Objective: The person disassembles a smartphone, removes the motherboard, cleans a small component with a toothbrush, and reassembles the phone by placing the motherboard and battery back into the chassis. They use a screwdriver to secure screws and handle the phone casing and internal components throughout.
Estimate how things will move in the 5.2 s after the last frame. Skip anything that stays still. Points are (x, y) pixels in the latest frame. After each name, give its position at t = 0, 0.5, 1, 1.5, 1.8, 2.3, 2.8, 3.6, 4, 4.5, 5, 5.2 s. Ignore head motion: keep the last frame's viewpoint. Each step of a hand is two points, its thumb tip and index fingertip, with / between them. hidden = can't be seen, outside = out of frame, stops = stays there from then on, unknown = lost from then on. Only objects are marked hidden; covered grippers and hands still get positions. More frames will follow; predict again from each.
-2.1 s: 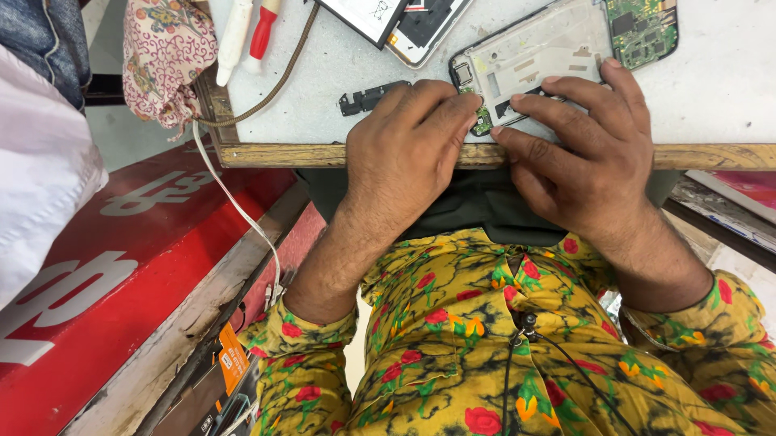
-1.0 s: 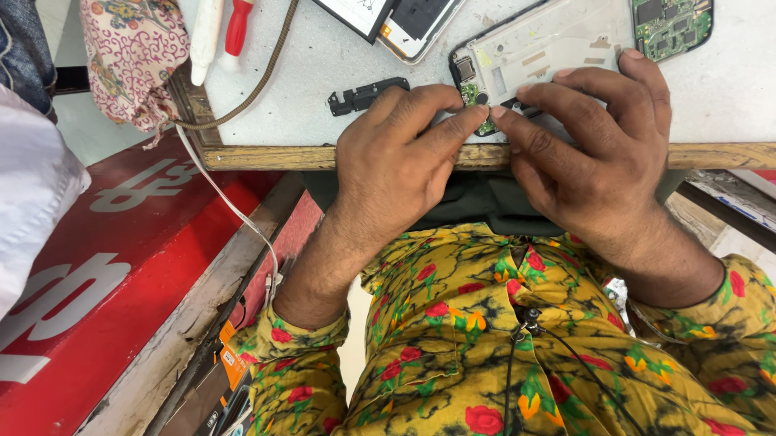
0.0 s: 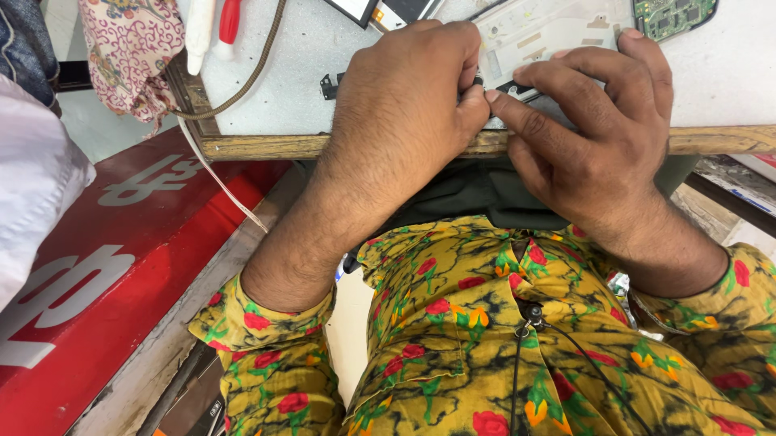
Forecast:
black plastic speaker cover: (331, 86) (331, 86) (331, 86) (331, 86) (331, 86) (331, 86) (367, 68) (476, 69) (468, 65) stops
left hand: (478, 89)/(456, 78) (472, 91)/(455, 81) (476, 84)/(458, 78) (475, 78)/(458, 70) (473, 80)/(454, 71) (458, 90)/(441, 62) (371, 89)/(351, 48) (482, 80)/(470, 19) (475, 71)/(465, 10) (476, 67)/(462, 5) (478, 75)/(456, 9) (477, 76)/outside
right hand: (531, 128)/(506, 104) (529, 131)/(502, 104) (534, 136)/(501, 102) (536, 128)/(503, 104) (533, 126)/(504, 104) (546, 116)/(524, 93) (554, 113)/(530, 92) (711, 46)/(710, 9) (685, 69)/(676, 26) (694, 63)/(688, 28) (675, 66)/(670, 31) (608, 93)/(606, 65)

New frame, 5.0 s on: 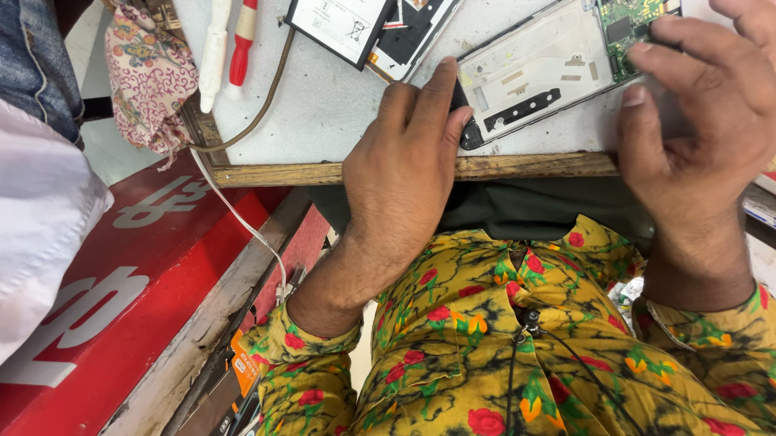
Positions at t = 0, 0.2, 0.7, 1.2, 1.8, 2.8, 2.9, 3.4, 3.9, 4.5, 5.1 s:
black plastic speaker cover: (463, 111) (460, 112) (459, 122) (466, 120) (466, 122) (459, 112) (462, 114) (451, 90) (451, 90) (451, 130) (446, 131)
left hand: (469, 118)/(446, 64) (468, 118)/(440, 55) (468, 134)/(445, 81) (473, 163)/(449, 65) (469, 169)/(451, 67) (457, 137)/(441, 77) (456, 133)/(452, 87) (464, 139)/(474, 109) (464, 112)/(435, 47) (464, 130)/(438, 101) (459, 126)/(435, 97)
right hand: (653, 105)/(644, 74) (590, 131)/(586, 108) (500, 161)/(505, 134) (495, 158)/(503, 136) (499, 157)/(504, 139) (504, 158)/(504, 139) (505, 158)/(503, 139) (512, 153)/(506, 136) (531, 152)/(511, 136) (526, 153)/(508, 138) (527, 156)/(507, 141)

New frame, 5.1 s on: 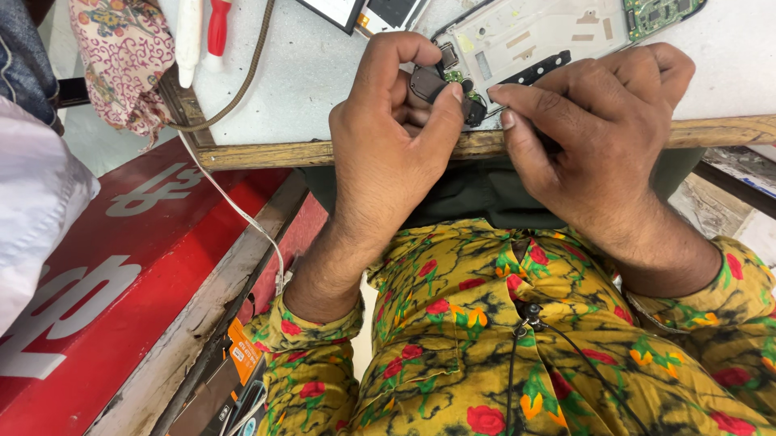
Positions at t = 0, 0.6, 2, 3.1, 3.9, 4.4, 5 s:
black plastic speaker cover: (441, 92) (442, 98) (457, 73) (462, 74) (458, 78) (458, 80) (458, 85)
left hand: (455, 87)/(429, 54) (456, 88)/(428, 70) (468, 83)/(433, 28) (437, 126)/(450, 71) (441, 147)/(461, 114) (442, 149)/(461, 115) (438, 157)/(460, 117)
right hand: (529, 119)/(507, 102) (534, 123)/(506, 101) (524, 125)/(505, 107) (499, 136)/(493, 116) (496, 147)/(496, 117) (495, 151)/(488, 116) (500, 148)/(494, 120)

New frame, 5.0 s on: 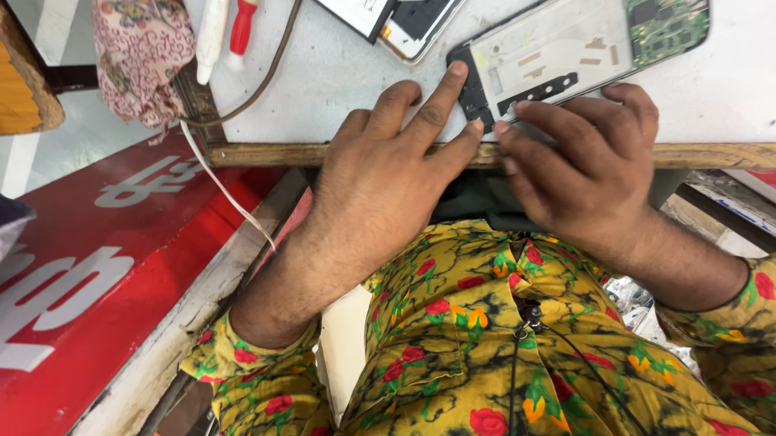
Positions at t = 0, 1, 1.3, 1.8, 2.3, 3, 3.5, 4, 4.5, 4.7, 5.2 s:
phone chassis with green motherboard: (580, 50) (582, 27) (574, 24) outside outside outside outside stops
black plastic speaker cover: (472, 91) (476, 84) (473, 90) (542, 86) (555, 83) (556, 90) (563, 99) stops
white-labelled Infinix phone battery: (356, 7) (356, 7) (356, 7) (356, 7) (356, 7) (356, 7) (356, 7) outside (590, 142) (586, 147) (598, 178)
left hand: (446, 161)/(471, 123) (483, 134)/(482, 9) (486, 125)/(467, 9) (567, 116)/(528, 21) (476, 83)/(478, 37) (501, 126)/(526, 79) outside outside (534, 151)/(528, 127) (539, 167)/(538, 150) (540, 208)/(542, 183)
right hand: (507, 155)/(504, 128) (484, 157)/(489, 103) (505, 141)/(506, 109) (723, 39)/(724, 13) (678, 26)/outside (588, 90)/outside (610, 63)/outside (624, 58)/outside (597, 145)/(596, 111) (590, 160)/(578, 144) (584, 194)/(575, 172)

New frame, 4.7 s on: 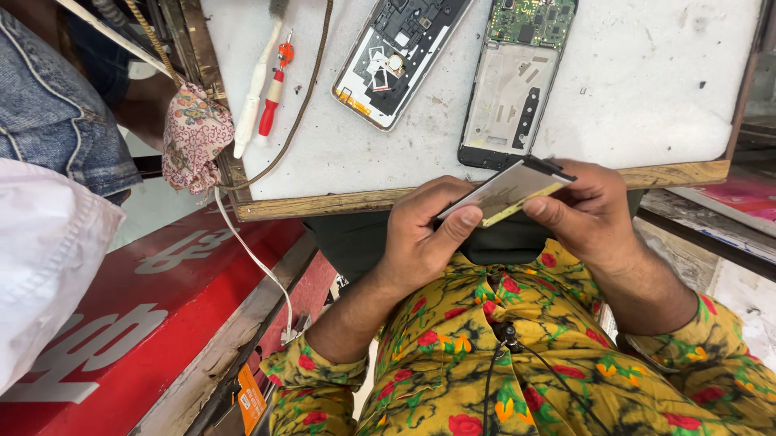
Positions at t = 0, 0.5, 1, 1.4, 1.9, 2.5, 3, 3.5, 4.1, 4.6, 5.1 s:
phone chassis with green motherboard: (518, 75) (518, 75) (518, 75) (518, 75) (518, 75) (518, 75) (518, 75) (518, 75) (502, 81) (476, 98) (475, 99)
white-labelled Infinix phone battery: (504, 194) (514, 216) (482, 193) (486, 99) (516, 97) (510, 99) (510, 98) (506, 102) (488, 97) (457, 114) (455, 114)
left hand: (476, 211)/(480, 199) (487, 243)/(492, 224) (488, 241)/(458, 202) (511, 132)/(468, 108) (513, 122)/(507, 87) (481, 131)/(498, 75) (477, 148)/(498, 92) (471, 179)/(490, 130) (492, 161)/(491, 109) (482, 206)/(467, 130) (519, 187)/(496, 86)
right hand: (532, 204)/(523, 192) (521, 229)/(516, 213) (591, 161)/(576, 111) (568, 111)/(563, 91) (555, 115)/(554, 98) (554, 113)/(552, 98) (553, 115)/(547, 95) (554, 121)/(542, 102) (584, 117)/(570, 101) (567, 121)/(556, 102) (561, 117)/(554, 100)

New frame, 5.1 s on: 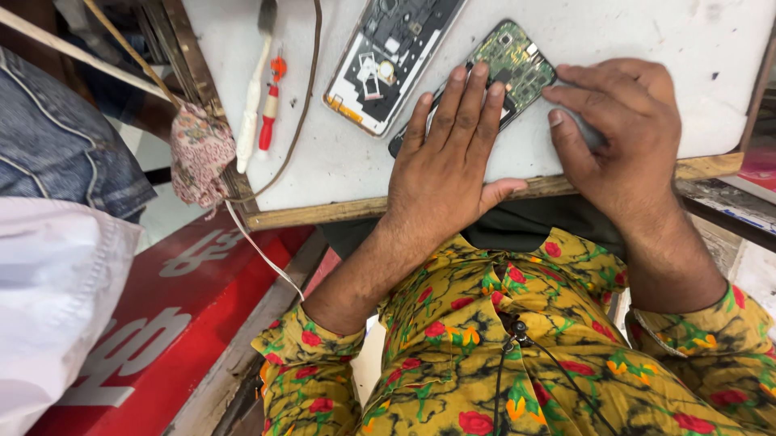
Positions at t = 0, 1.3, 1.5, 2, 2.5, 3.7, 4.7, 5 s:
phone chassis with green motherboard: (475, 97) (482, 101) (488, 97) (499, 118) (484, 129) stops
white-labelled Infinix phone battery: (456, 114) (468, 112) (476, 110) (484, 127) (470, 135) stops
left hand: (524, 186)/(495, 84) (504, 142)/(511, 94) (502, 142)/(518, 86) (492, 173)/(514, 125) (500, 177)/(510, 118) stops
right hand: (564, 113)/(556, 97) (562, 117)/(554, 97) (568, 117)/(563, 93) (577, 128)/(569, 110) (544, 172)/(539, 143) (533, 172)/(530, 146) (527, 174)/(529, 140) (523, 187)/(527, 142)

